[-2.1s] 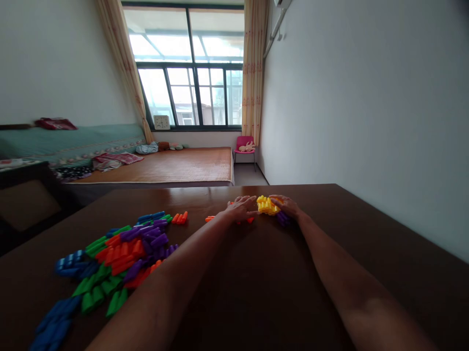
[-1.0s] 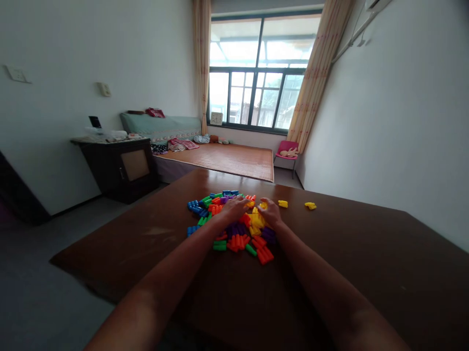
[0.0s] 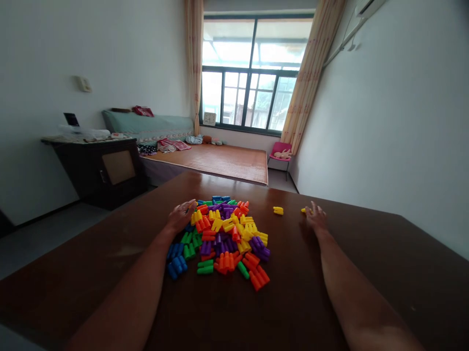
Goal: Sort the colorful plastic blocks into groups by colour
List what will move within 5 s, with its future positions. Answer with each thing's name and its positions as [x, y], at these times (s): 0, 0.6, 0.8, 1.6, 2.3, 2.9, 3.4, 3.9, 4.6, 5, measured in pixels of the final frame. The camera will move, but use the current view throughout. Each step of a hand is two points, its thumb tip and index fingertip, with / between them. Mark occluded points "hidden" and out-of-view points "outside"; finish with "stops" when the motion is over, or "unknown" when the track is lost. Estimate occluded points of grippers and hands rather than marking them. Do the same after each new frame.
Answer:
pile of colorful plastic blocks: [220, 235] [224, 237] [228, 241] [269, 248] [276, 257] stops
yellow plastic block: [304, 211] [280, 211] [276, 211] hidden hidden hidden hidden hidden hidden hidden
left hand: [194, 205]/[196, 202] [202, 207]/[205, 204] [210, 208]/[214, 205] [262, 212]/[262, 209] [270, 219]/[273, 216] [246, 197]/[247, 196] [236, 185]/[236, 187] [264, 205]/[265, 203] [281, 191]/[278, 196] [290, 207]/[286, 211]
right hand: [306, 206]/[307, 202] [260, 202]/[254, 199] [278, 206]/[274, 204] [299, 221]/[291, 220] [300, 220]/[295, 227] [324, 216]/[308, 225] [316, 216]/[304, 227] [309, 216]/[301, 226] [313, 214]/[304, 224] [314, 215]/[305, 224]

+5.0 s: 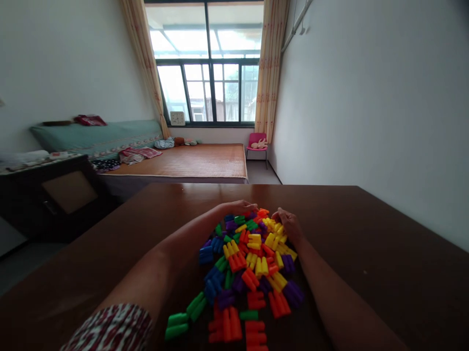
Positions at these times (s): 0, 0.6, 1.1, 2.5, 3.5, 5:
pile of colorful plastic blocks: [248, 261] [248, 268] [244, 256] [243, 239] [250, 242] [241, 240]
left hand: [258, 205]/[256, 209] outside/[218, 305] outside/[272, 320] [233, 261]/[241, 241] [236, 258]/[242, 242] [242, 248]/[249, 246]
right hand: [280, 209]/[274, 218] [280, 218]/[275, 217] [277, 306]/[270, 259] [262, 245]/[254, 229] [273, 230]/[268, 219] [283, 229]/[281, 222]

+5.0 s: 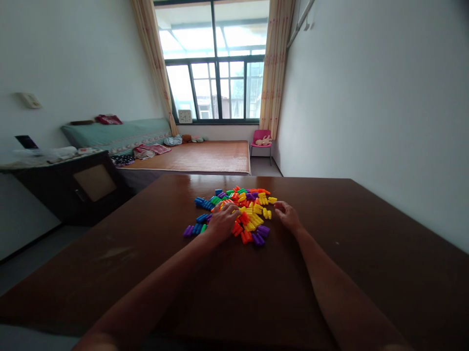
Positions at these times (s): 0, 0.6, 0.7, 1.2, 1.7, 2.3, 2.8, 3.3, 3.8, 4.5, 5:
pile of colorful plastic blocks: [236, 213] [228, 212] stops
yellow plastic block: [278, 212] [279, 209] [281, 210] [282, 215] [278, 211] [293, 193] [290, 188] stops
yellow plastic block: [272, 200] [272, 200] [272, 200] [272, 200] [272, 200] [272, 200] [272, 200] [272, 200] [294, 183] [300, 189] [299, 188]
left hand: [237, 219]/[243, 219] [255, 239]/[259, 238] [251, 234]/[255, 234] [233, 214]/[236, 211] [202, 202]/[204, 201] [194, 199]/[199, 200] stops
right hand: [273, 209]/[272, 204] [277, 211]/[279, 202] [279, 211]/[281, 206] [283, 221]/[277, 209] [279, 215]/[280, 209] [292, 196]/[296, 192] [289, 190]/[293, 189] [277, 190]/[277, 191] [292, 186]/[297, 187] [304, 193]/[303, 189] [269, 195]/[269, 195]

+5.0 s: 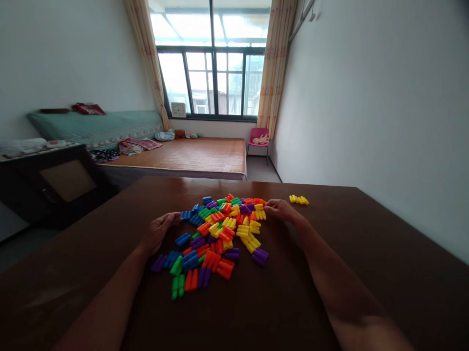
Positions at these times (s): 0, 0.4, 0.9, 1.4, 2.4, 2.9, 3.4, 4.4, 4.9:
yellow plastic block: [260, 214] [271, 205] [286, 209] [315, 203] [311, 201] stops
yellow plastic block: hidden hidden hidden hidden [262, 222] [283, 207] [281, 204] [284, 197] [284, 197]
yellow plastic block: hidden [259, 207] [259, 207] [259, 207] [259, 207] [259, 207] [259, 207] [259, 207] [276, 211]
left hand: [175, 215]/[181, 215] [175, 215]/[181, 215] [176, 216]/[181, 215] [174, 216]/[180, 215] [175, 216]/[181, 215] [181, 212]/[179, 208] [195, 218]/[197, 213] stops
right hand: [268, 209]/[269, 207] [270, 208]/[272, 208] [284, 214]/[283, 208] [311, 204]/[316, 202] [264, 226]/[259, 221] [281, 205]/[286, 204] [284, 208]/[282, 201] [263, 210]/[259, 205] [279, 212]/[276, 209]

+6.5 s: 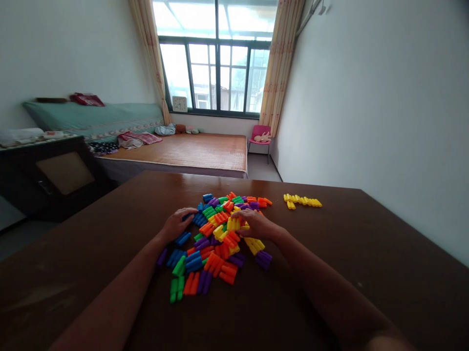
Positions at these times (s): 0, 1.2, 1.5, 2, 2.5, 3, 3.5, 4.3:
yellow plastic block: [235, 223] [298, 206] stops
yellow plastic block: [246, 231] [246, 231] [246, 231] [248, 229] [309, 208] stops
yellow plastic block: hidden [252, 239] [252, 239] [252, 239] [252, 239] [252, 239] [251, 234] [263, 211]
right hand: [241, 230]/[233, 217] [295, 205]/[293, 204] [251, 235]/[248, 225] [253, 237]/[251, 224] [306, 207]/[313, 213] [304, 202]/[307, 204] [247, 246]/[253, 233] [264, 205]/[265, 205]

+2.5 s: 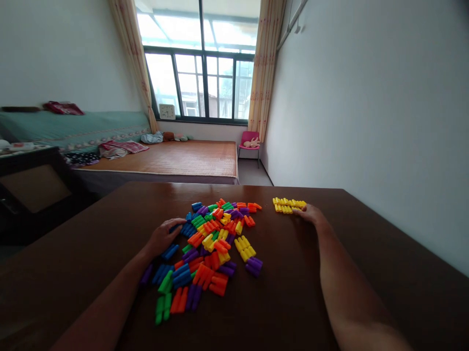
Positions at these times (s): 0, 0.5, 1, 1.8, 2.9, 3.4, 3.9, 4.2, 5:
yellow plastic block: [242, 244] [242, 244] [241, 242] [253, 216] [306, 210] stops
yellow plastic block: [248, 253] [248, 253] [248, 253] [248, 253] [248, 253] [248, 253] [257, 229] [281, 206] [280, 204]
right hand: [294, 209]/[301, 215] [292, 205]/[295, 206] [238, 254]/[243, 240] [254, 210]/[255, 210] [311, 209]/[314, 212] [285, 206]/[286, 207] [260, 235]/[256, 225] [281, 209]/[279, 202] [227, 230]/[226, 222]

